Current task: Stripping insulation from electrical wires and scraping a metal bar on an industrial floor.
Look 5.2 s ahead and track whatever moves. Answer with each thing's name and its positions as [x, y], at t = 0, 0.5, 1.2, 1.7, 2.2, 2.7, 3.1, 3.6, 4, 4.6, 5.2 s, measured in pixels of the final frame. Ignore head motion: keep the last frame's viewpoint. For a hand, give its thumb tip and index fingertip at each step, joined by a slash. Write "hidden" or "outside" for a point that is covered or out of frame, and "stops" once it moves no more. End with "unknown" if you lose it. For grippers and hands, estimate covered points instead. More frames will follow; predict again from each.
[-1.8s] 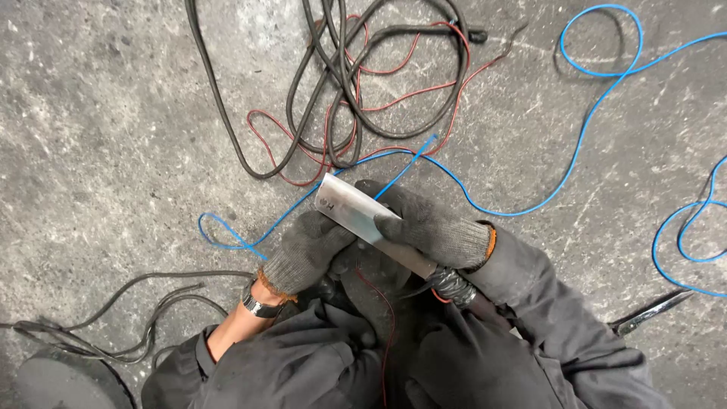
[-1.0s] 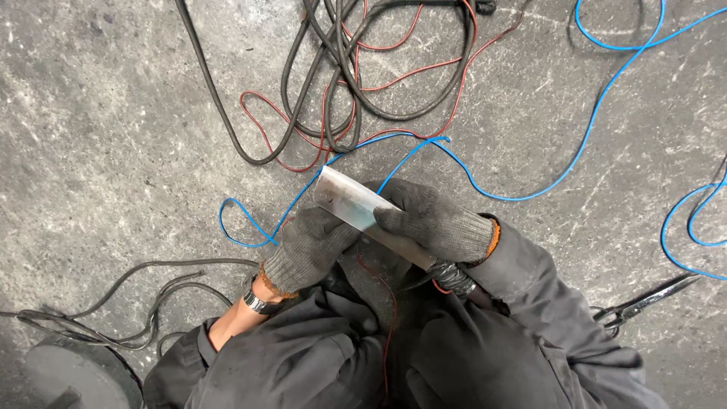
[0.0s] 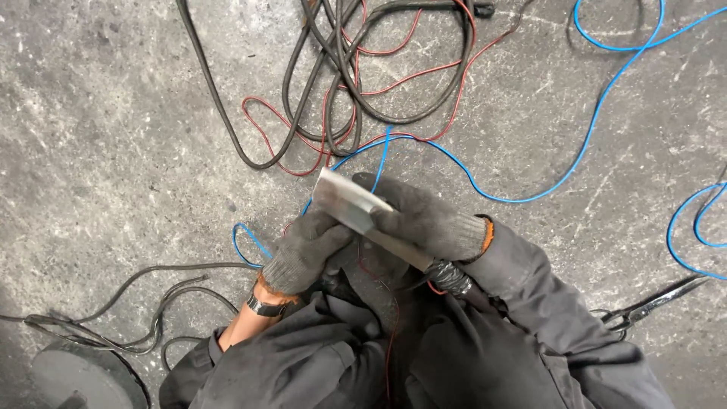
steel cleaver with taped handle: [379, 223] [370, 234] [365, 237] [359, 236] [361, 233] [369, 231] [370, 233] [373, 236] [373, 240] [372, 242] [378, 233]
long blue electrical wire: [376, 184] [366, 198] [344, 195] [364, 209] [369, 206] [375, 202] [379, 207] [381, 214] [381, 220] [376, 221] [385, 216]
left hand: [350, 231]/[355, 243] [344, 250]/[358, 220] [324, 225]/[336, 226] [338, 233]/[345, 217] [342, 234]/[343, 218] [355, 241]/[355, 230] [360, 244]/[361, 235] [362, 253]/[365, 233] [363, 261]/[367, 243] [361, 261]/[362, 231] [367, 256]/[370, 239]
right hand: [372, 226]/[352, 185] [367, 232]/[348, 209] [364, 242]/[346, 208] [354, 235]/[331, 210] [361, 230]/[328, 207] [364, 230]/[352, 216] [364, 233]/[349, 210] [374, 239]/[363, 221] [375, 241]/[375, 231] [369, 244]/[372, 236] [381, 240]/[365, 211]

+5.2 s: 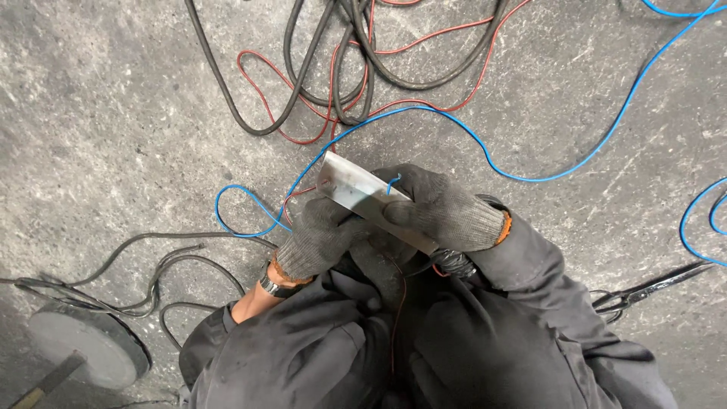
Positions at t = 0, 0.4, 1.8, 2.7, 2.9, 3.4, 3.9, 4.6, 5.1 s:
steel cleaver with taped handle: [384, 208] [386, 205] [384, 208] [392, 199] [373, 209] [377, 205] [381, 199] [391, 192] [375, 201]
long blue electrical wire: [390, 186] [396, 184] [378, 177] [283, 215] [367, 166] [371, 170] [377, 170] [282, 209] [369, 168]
left hand: [368, 229]/[371, 211] [371, 230]/[377, 214] [352, 215]/[361, 217] [351, 209]/[363, 171] [349, 201]/[358, 189] [361, 214]/[364, 201] [364, 216]/[375, 209] [354, 179]/[370, 157] [366, 191]/[379, 177]
right hand: [389, 216]/[370, 182] [389, 210]/[385, 195] [384, 210]/[382, 155] [394, 196]/[384, 144] [378, 213]/[381, 149] [377, 207]/[375, 152] [384, 199]/[375, 162] [407, 182]/[394, 139] [376, 201]/[369, 156]

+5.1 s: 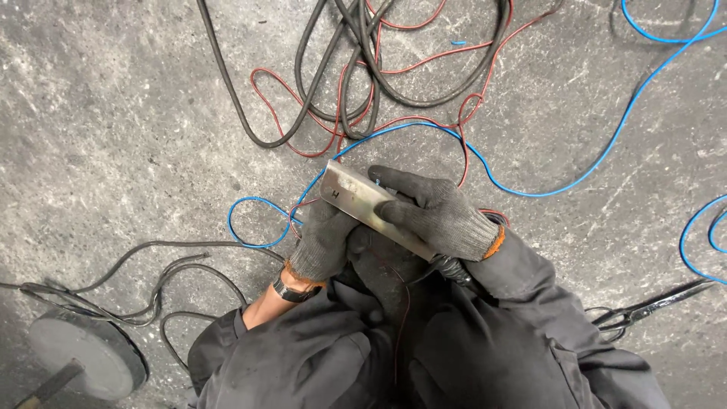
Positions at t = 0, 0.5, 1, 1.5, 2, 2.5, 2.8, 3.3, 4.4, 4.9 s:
steel cleaver with taped handle: [382, 215] [441, 185] [512, 150] [528, 162] [528, 162] [528, 162] [528, 162] [528, 162] hidden hidden
long blue electrical wire: [376, 183] [372, 190] [358, 191] [371, 202] [376, 202] [378, 202] [374, 199] [379, 199] [398, 218] [470, 119]
left hand: [373, 205]/[385, 192] [365, 199]/[381, 188] [350, 197]/[371, 196] [367, 210]/[364, 197] [360, 202]/[370, 210] [369, 210]/[370, 209] [365, 206]/[371, 201] [367, 208]/[379, 212] [337, 250]/[336, 234] [429, 208]/[433, 198]
right hand: [383, 214]/[376, 172] [442, 163]/[434, 138] [480, 153]/[517, 115] [386, 204]/[382, 164] [382, 203]/[376, 169] [387, 194]/[378, 169] [385, 198]/[374, 164] [384, 208]/[378, 166] unknown

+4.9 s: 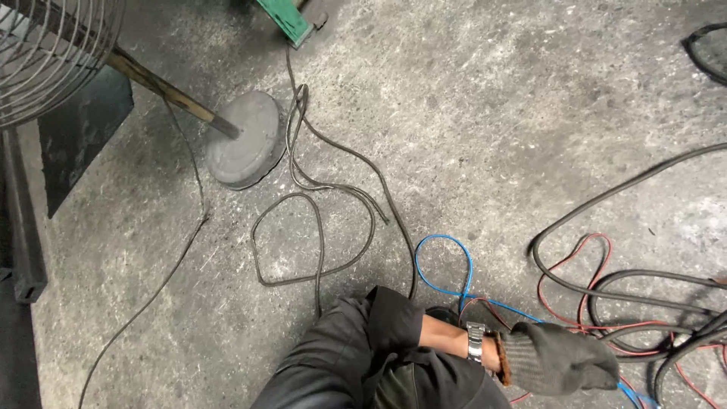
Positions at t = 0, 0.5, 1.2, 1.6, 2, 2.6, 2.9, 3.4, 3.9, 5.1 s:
steel cleaver with taped handle: hidden hidden outside [575, 402] outside outside [594, 407] [579, 397] [581, 394] outside
long blue electrical wire: [625, 389] [626, 401] [658, 386] [632, 380] [640, 346] [626, 349] [595, 347] [589, 364] [581, 361] [591, 394]
left hand: [504, 370]/[516, 371] [487, 374]/[485, 373] [633, 373]/[628, 379] [599, 357]/[583, 363] [617, 336]/[613, 355] [619, 350]/[614, 350] [571, 335]/[585, 337] [558, 345]/[576, 341] [550, 340]/[549, 349] [519, 371]/[555, 392]

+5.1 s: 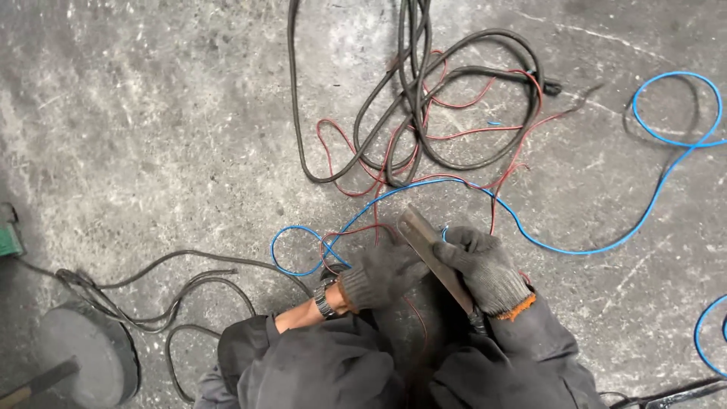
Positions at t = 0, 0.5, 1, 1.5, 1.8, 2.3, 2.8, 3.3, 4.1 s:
steel cleaver with taped handle: [441, 265] [449, 266] [497, 248] [429, 253] [421, 252] [542, 242] [528, 240] stops
long blue electrical wire: [443, 235] [349, 258] [397, 209] [414, 220] [409, 220] [393, 217] [408, 228] [408, 231] [410, 235]
left hand: [402, 279]/[427, 263] [400, 289]/[412, 283] [383, 223]/[393, 216] [389, 257]/[394, 237] [379, 261]/[396, 244] [381, 226]/[390, 218] [395, 241]/[398, 238] [399, 239]/[406, 243] [399, 244]/[406, 237]
right hand: [437, 248]/[436, 251] [446, 255]/[446, 253] [500, 235]/[505, 224] [419, 250]/[414, 207] [415, 248]/[403, 223] [536, 237]/[563, 223] [411, 238]/[412, 193] [416, 235]/[416, 200] [428, 228]/[411, 208]

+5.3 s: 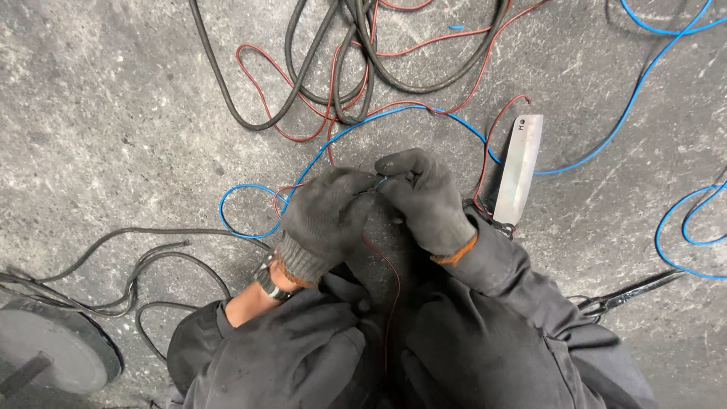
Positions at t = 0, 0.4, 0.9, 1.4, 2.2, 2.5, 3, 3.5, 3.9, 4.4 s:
steel cleaver with taped handle: [515, 186] [515, 186] [515, 186] [515, 186] [520, 187] [533, 180] [434, 238] [441, 233] [467, 206] [505, 185]
long blue electrical wire: [379, 182] [372, 183] [364, 173] [375, 179] [378, 178] [374, 178] [392, 181] [404, 183] [321, 220] [380, 187]
left hand: [372, 198]/[367, 179] [369, 195]/[360, 182] [354, 180]/[359, 172] [363, 187]/[368, 176] [367, 192]/[373, 186] [364, 190]/[371, 187] [369, 208]/[378, 186] [388, 217]/[388, 209] [410, 244]/[422, 229] [368, 196]/[383, 190]
right hand: [385, 187]/[381, 170] [380, 184]/[379, 173] [395, 171]/[396, 149] [380, 177]/[378, 157] [520, 170]/[549, 158] [543, 170]/[546, 157] [410, 239]/[398, 168] [416, 227]/[390, 183] [456, 185]/[444, 168] [500, 162]/[529, 131]

